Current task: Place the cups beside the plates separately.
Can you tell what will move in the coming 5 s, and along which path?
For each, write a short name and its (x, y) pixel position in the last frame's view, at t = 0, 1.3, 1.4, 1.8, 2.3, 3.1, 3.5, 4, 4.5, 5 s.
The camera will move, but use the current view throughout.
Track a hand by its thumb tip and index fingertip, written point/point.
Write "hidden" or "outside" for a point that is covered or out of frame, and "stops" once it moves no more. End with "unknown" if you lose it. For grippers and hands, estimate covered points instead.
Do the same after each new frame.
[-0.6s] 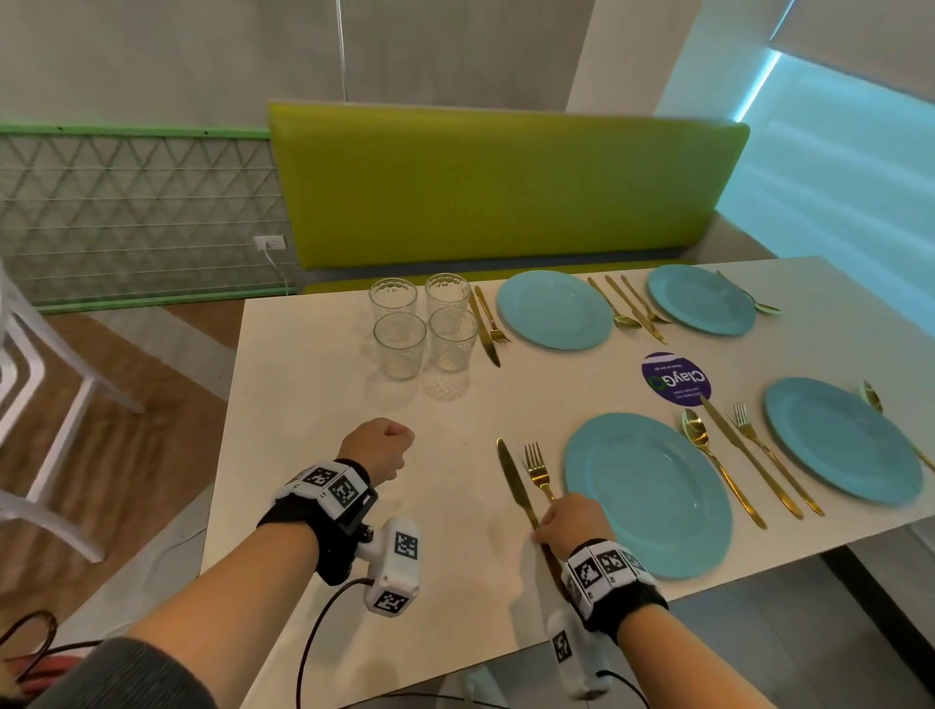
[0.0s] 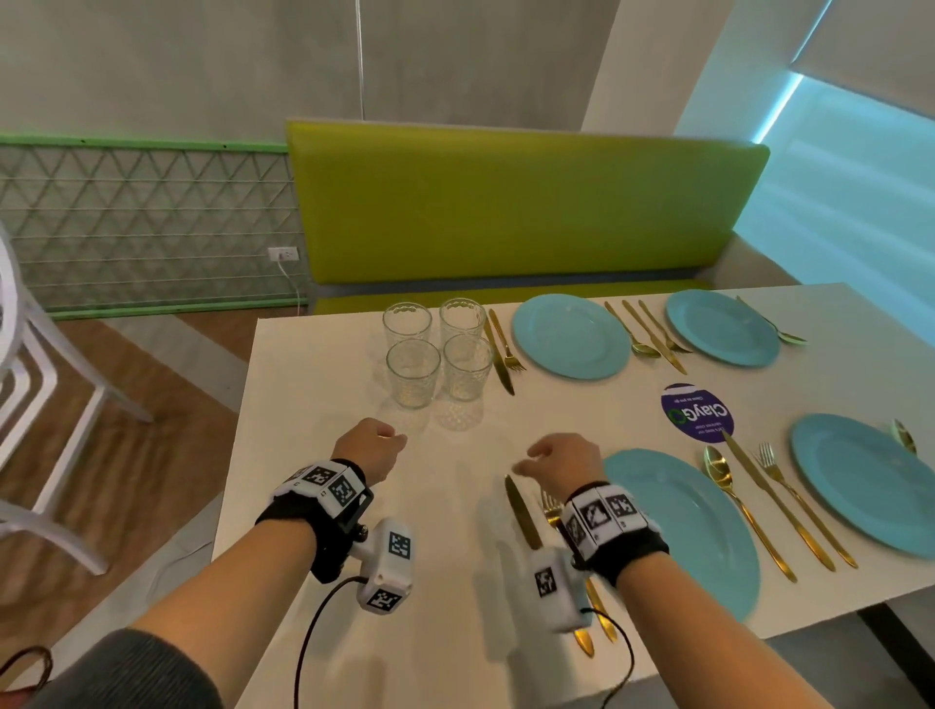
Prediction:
clear drinking glass: (413, 373) (419, 376) (422, 378) (520, 391) (549, 405) stops
clear drinking glass: (467, 365) (472, 372) (480, 364) (624, 348) (681, 388) stops
clear drinking glass: (408, 327) (408, 327) (408, 327) (408, 327) (408, 327) (408, 327) (408, 327) (408, 327) (404, 332) (380, 311)
clear drinking glass: (462, 322) (462, 322) (462, 322) (462, 322) (462, 322) (462, 322) (462, 322) (462, 322) (464, 326) (458, 280)
left hand: (405, 436)/(402, 443) (436, 403)/(402, 371) (439, 405)/(403, 372) (529, 423)/(500, 379) (555, 437)/(530, 389) (492, 417)/(478, 385) (429, 379)/(395, 363) (421, 361)/(378, 331) (420, 358)/(392, 324) (395, 344)/(371, 301)
right hand: (515, 470)/(528, 463) (460, 396)/(484, 368) (468, 390)/(490, 366) (602, 360)/(632, 345) (657, 398)/(698, 390) (652, 407)/(728, 389) (574, 274)/(639, 250) (436, 353)/(489, 337) (440, 343)/(486, 332) (433, 303)/(474, 286)

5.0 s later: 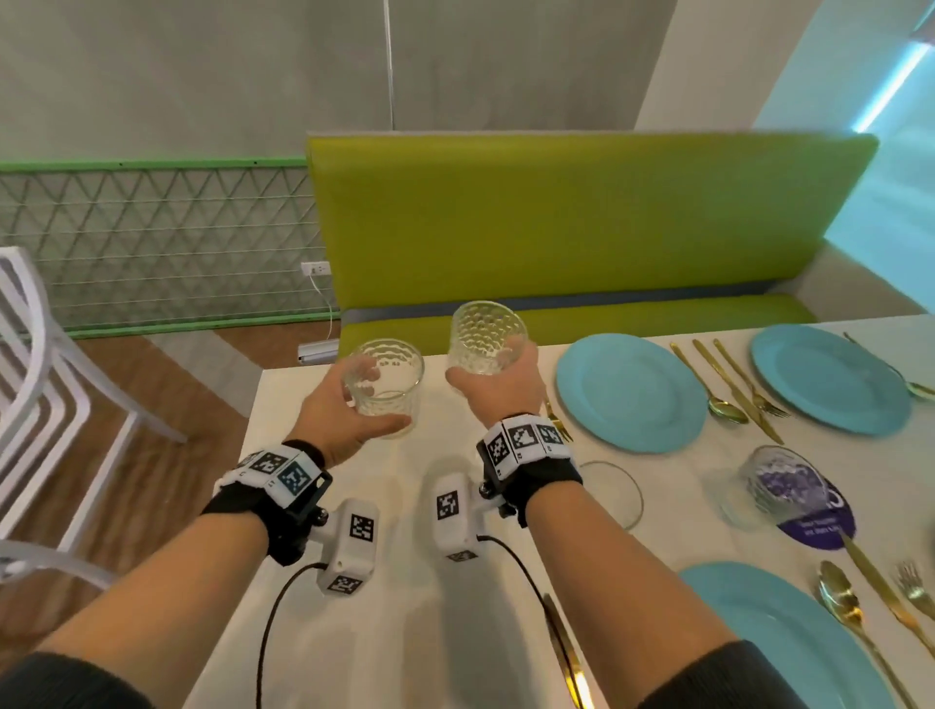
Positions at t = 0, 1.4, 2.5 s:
clear drinking glass: (384, 383) (912, 471) (929, 469)
clear drinking glass: (484, 341) outside outside
left hand: (404, 422)/(377, 365) outside/(857, 447) (922, 419)/(866, 386)
right hand: (451, 371)/(505, 343) outside outside

